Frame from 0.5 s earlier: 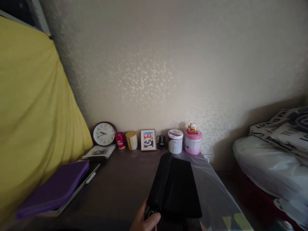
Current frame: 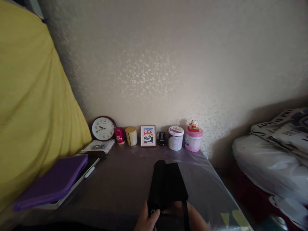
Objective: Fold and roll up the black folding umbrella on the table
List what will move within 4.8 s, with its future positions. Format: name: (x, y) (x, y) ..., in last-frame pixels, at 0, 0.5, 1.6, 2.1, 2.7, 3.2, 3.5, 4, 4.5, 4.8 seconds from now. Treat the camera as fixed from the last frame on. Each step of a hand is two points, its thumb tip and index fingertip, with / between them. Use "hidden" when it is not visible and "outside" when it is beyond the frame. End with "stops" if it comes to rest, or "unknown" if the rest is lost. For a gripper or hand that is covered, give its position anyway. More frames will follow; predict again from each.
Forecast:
black folding umbrella: (163, 186) (164, 188) (163, 189) (162, 192) (162, 189) (161, 190) (160, 189) stops
left hand: (159, 207)/(155, 199) (159, 209)/(149, 192) (159, 211)/(150, 194) (158, 214)/(149, 196) (159, 216)/(153, 194) (159, 214)/(150, 194) (158, 213)/(150, 194) (158, 210)/(150, 193) stops
right hand: (169, 200)/(167, 194) (181, 195)/(178, 194) (156, 171)/(159, 166) (153, 174)/(155, 169) (151, 183)/(148, 182) (155, 174)/(152, 174) (163, 161)/(161, 159) (180, 176)/(178, 177) (171, 174)/(170, 173) (160, 170)/(161, 166)

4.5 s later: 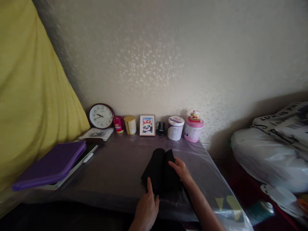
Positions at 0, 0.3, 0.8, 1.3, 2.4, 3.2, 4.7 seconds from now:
left hand: (156, 194)/(148, 179) (156, 194)/(148, 179) (154, 196)/(146, 181) (154, 199)/(151, 178) (154, 196)/(147, 177) (154, 196)/(146, 179) (154, 201)/(149, 179)
right hand: (170, 161)/(169, 160) (159, 158)/(160, 153) (151, 162)/(154, 155) (148, 171)/(145, 165) (168, 151)/(166, 149) (170, 163)/(169, 164) (149, 164)/(146, 162)

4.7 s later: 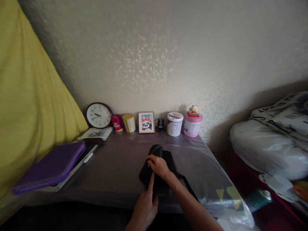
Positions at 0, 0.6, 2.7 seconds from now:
black folding umbrella: (156, 171) (156, 169) (165, 166)
left hand: (156, 196)/(151, 175) (156, 196)/(151, 175) (170, 201)/(165, 186)
right hand: (150, 161)/(147, 159) (158, 148)/(158, 144) (163, 157)/(168, 152)

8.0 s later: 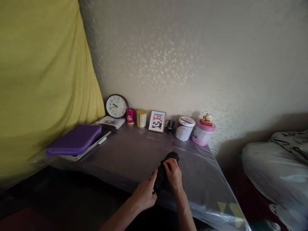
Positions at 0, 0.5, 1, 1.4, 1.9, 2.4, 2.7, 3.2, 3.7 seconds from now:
left hand: (153, 194)/(156, 170) (149, 189)/(157, 170) (149, 186)/(156, 171) (149, 186)/(155, 172) (151, 193)/(153, 170) (151, 193)/(153, 170) (149, 193)/(153, 171) (148, 190)/(153, 171) (151, 187)/(151, 169)
right hand: (165, 164)/(164, 163) (167, 167)/(166, 169) (165, 164)/(165, 166) (164, 164)/(162, 164) (171, 158)/(169, 159) (163, 160)/(161, 159) (157, 163)/(159, 163) (167, 163)/(165, 162) (190, 173)/(188, 172)

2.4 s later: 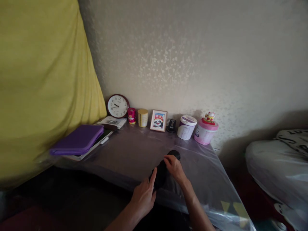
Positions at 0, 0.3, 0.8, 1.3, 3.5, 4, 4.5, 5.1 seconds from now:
black folding umbrella: (164, 170) (163, 169) (164, 169) (165, 169) (175, 159) (169, 160) (166, 165) (170, 166)
left hand: (154, 191)/(155, 169) (152, 192)/(155, 170) (150, 189)/(155, 170) (153, 186)/(153, 168) (156, 182)/(152, 190) (158, 182)/(158, 175) (160, 183)/(156, 171) (161, 185)/(154, 169)
right hand: (165, 159)/(163, 158) (158, 162)/(160, 162) (169, 162)/(167, 161) (192, 172)/(190, 171) unknown

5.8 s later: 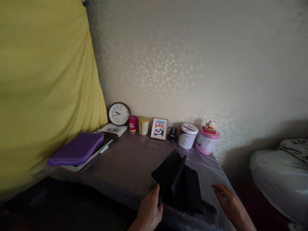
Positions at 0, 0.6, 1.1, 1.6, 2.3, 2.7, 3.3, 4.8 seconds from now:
left hand: (162, 204)/(159, 184) (161, 206)/(162, 185) (159, 208)/(162, 187) (160, 211)/(160, 188) (162, 214)/(165, 184) (161, 215)/(165, 189) (162, 205)/(164, 189) (165, 215)/(164, 186)
right hand: (215, 190)/(211, 187) (182, 168)/(174, 163) (174, 161)/(170, 162) (169, 164)/(167, 166) (182, 180)/(181, 181) (169, 186)/(164, 178) (175, 159)/(172, 161) (170, 168)/(173, 163)

